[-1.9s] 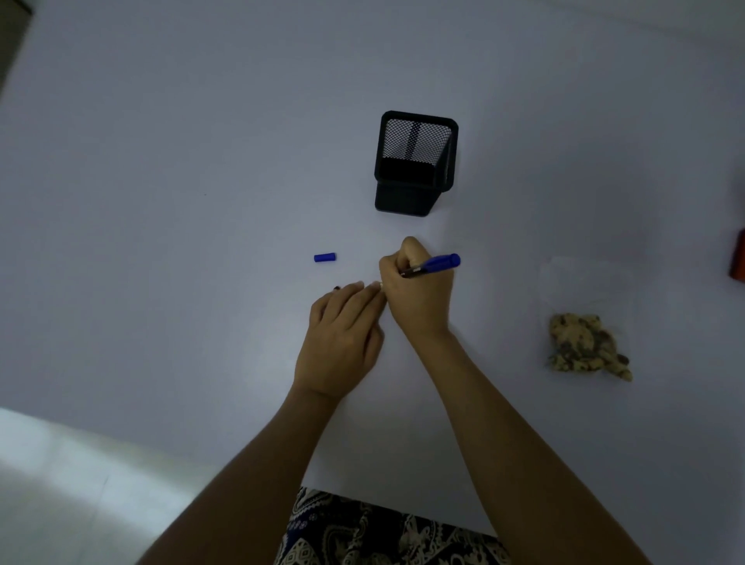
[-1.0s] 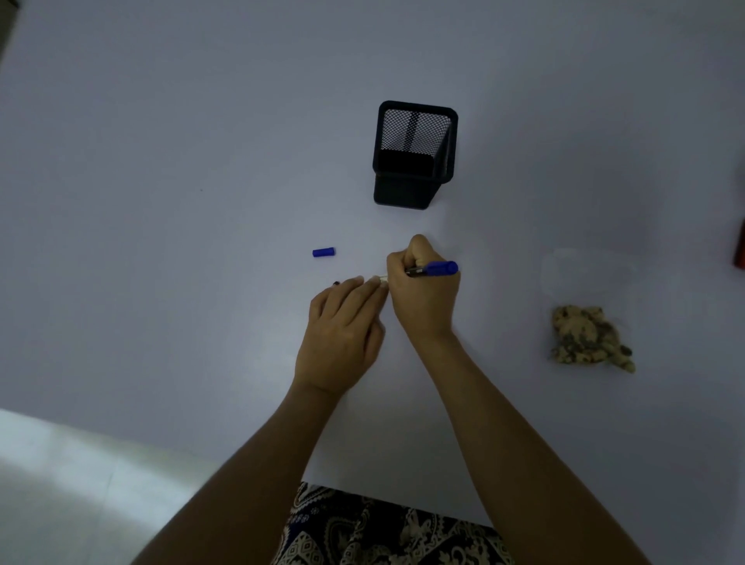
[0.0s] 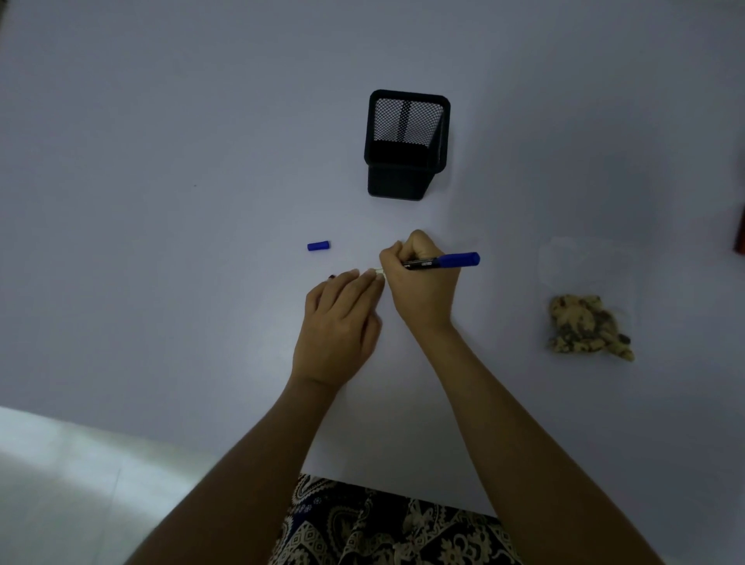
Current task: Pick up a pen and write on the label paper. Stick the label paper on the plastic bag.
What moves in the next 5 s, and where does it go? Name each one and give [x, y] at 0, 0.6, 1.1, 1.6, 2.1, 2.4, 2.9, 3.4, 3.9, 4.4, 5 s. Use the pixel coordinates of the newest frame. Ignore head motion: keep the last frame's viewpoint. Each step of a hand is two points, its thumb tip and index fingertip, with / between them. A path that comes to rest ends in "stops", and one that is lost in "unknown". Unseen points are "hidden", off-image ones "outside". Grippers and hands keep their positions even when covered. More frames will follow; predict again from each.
blue marker pen: [439, 262] [441, 259] [443, 261] [442, 260] [453, 249] [487, 227] [543, 238] [548, 172] outside hidden [537, 76]
small blue pen cap: [319, 246] [319, 246] [319, 246] [319, 246] [319, 246] [319, 246] [321, 224] [323, 196] outside outside [437, 124]
left hand: [371, 308]/[372, 277] [371, 307]/[374, 276] [371, 307]/[374, 276] [371, 307]/[372, 276] [372, 308]/[375, 277] [373, 306]/[376, 277] [357, 266]/[361, 256] [315, 197]/[322, 199] outside unknown
right hand: [393, 245]/[404, 263] [397, 244]/[407, 261] [409, 243]/[413, 260] [396, 247]/[408, 265] [413, 243]/[422, 262] [435, 229]/[450, 245] [468, 204]/[481, 235] [472, 162]/[453, 160] outside unknown

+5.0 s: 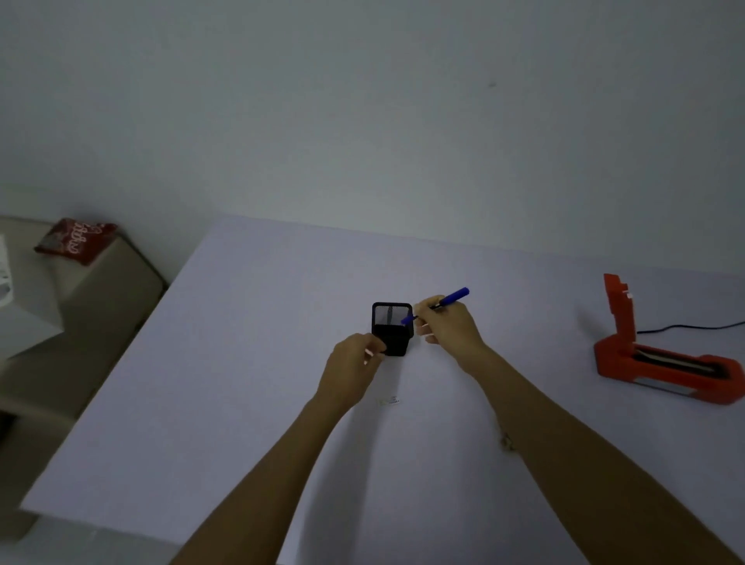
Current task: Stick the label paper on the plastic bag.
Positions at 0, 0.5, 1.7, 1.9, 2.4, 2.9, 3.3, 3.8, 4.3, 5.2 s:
blue marker pen: [439, 304] [414, 316] [404, 333] stops
white written label: [390, 400] [390, 400] [387, 392] [388, 393] [387, 381] [392, 193] [374, 152] [349, 166] [342, 168] [357, 176]
left hand: [379, 352]/[381, 346] [386, 399]/[382, 386] [379, 398]/[383, 394] [379, 397]/[384, 394] [382, 387]/[383, 386] [381, 199]/[376, 194] [370, 166]/[374, 152] [346, 174]/[352, 161] [340, 177]/[344, 163] [355, 185]/[362, 177]
right hand: [419, 308]/[415, 314] [406, 323]/[405, 321] [393, 396]/[393, 393] [386, 399]/[392, 390] [389, 388]/[388, 389] [393, 199]/[386, 206] [385, 163]/[370, 168] [366, 170]/[350, 176] [357, 172]/[343, 177] [373, 178]/[360, 185]

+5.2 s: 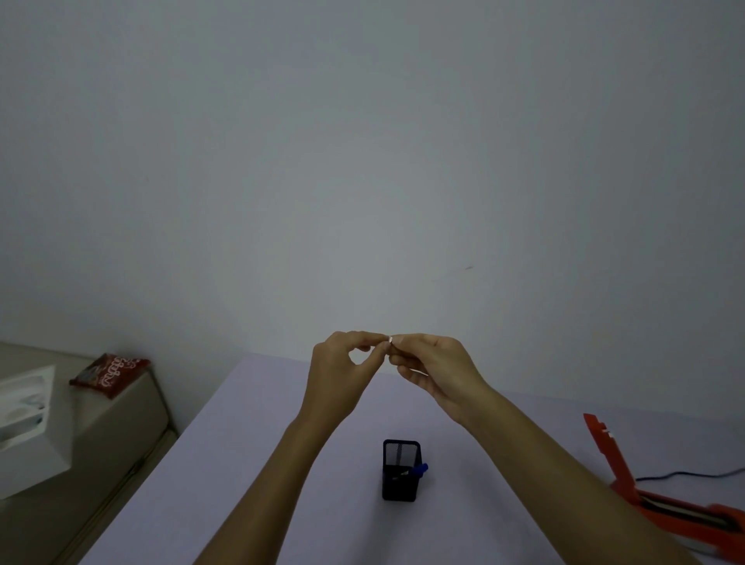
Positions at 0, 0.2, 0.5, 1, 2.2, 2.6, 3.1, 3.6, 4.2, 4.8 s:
white written label: [390, 340] [388, 344] [395, 349] [381, 369] [439, 433] [588, 458] [558, 525] [533, 545] [531, 552] [534, 553]
left hand: [386, 343]/[389, 338] [387, 347]/[388, 338] [392, 357]/[392, 344] [375, 361]/[374, 363] [433, 426]/[434, 433] [585, 459]/[597, 455] [547, 518]/[547, 522] [522, 540]/[520, 544] [518, 546]/[516, 551] [524, 554]/[524, 550]
right hand: [396, 339]/[388, 342] [395, 343]/[389, 344] [402, 349]/[394, 350] [387, 362]/[382, 365] [447, 439]/[437, 432] [598, 453]/[587, 456] [577, 526]/[574, 530] [546, 543]/[545, 550] [543, 551]/[549, 561] [544, 553]/[550, 561]

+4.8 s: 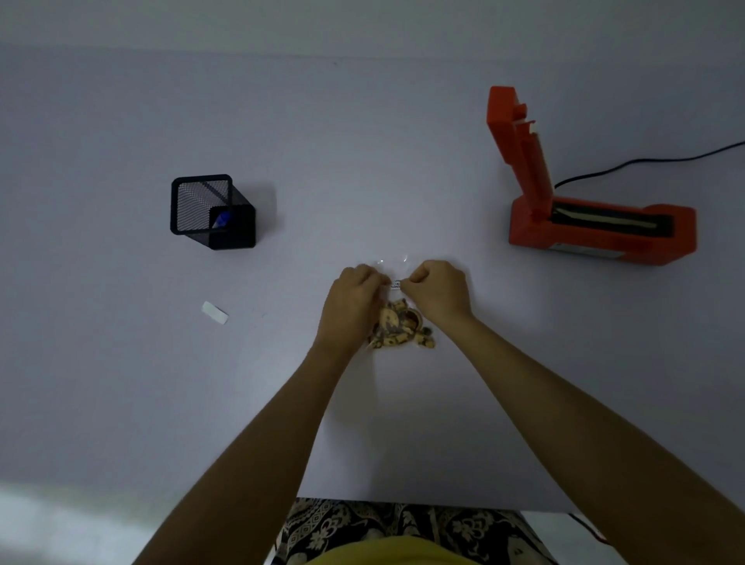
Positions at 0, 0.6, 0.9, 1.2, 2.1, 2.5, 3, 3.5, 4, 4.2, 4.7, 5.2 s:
white written label: [395, 284] [391, 284] [393, 285] [393, 286] [393, 287] [393, 287] [393, 287] [393, 287] [393, 287] [391, 285] [357, 171] [351, 151]
clear plastic bag of snacks: [398, 317] [398, 317] [398, 317] [398, 317] [398, 317] [398, 317] [398, 317] [398, 317] [398, 317] [396, 316] [356, 198] [357, 177]
left hand: [378, 290]/[382, 284] [375, 304]/[380, 296] [377, 303]/[381, 289] [386, 309]/[385, 289] [379, 321]/[375, 288] [379, 319]/[378, 288] [378, 320]/[377, 287] [378, 320]/[376, 288] [361, 298]/[335, 282] [369, 309]/[353, 295] [329, 206]/[312, 182] [344, 167]/[333, 147]
right hand: [407, 283]/[413, 288] [405, 310]/[406, 290] [411, 310]/[406, 280] [410, 310]/[407, 284] [404, 315]/[413, 281] [403, 319]/[406, 287] [403, 321]/[412, 291] [397, 316]/[407, 284] [427, 311]/[451, 282] [412, 317]/[433, 291] [371, 207]/[387, 180] [375, 217]/[378, 188]

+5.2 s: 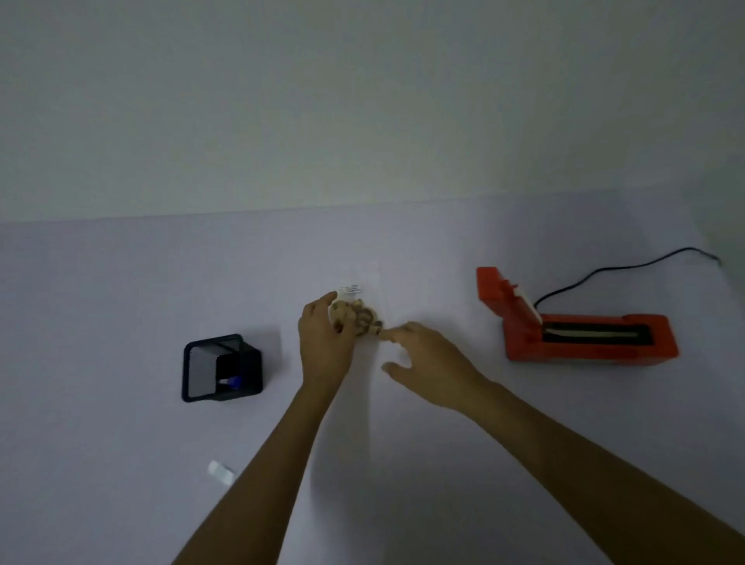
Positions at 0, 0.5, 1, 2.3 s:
red heat sealer: [589, 338] [589, 338] [595, 338] [525, 268]
left hand: [349, 313]/[336, 294] [503, 344]/[491, 315] [549, 346]/[532, 310] [494, 282]/[498, 251]
right hand: [383, 361]/[382, 329] [683, 349]/[700, 324] [672, 366]/[670, 337] [590, 288]/[590, 263]

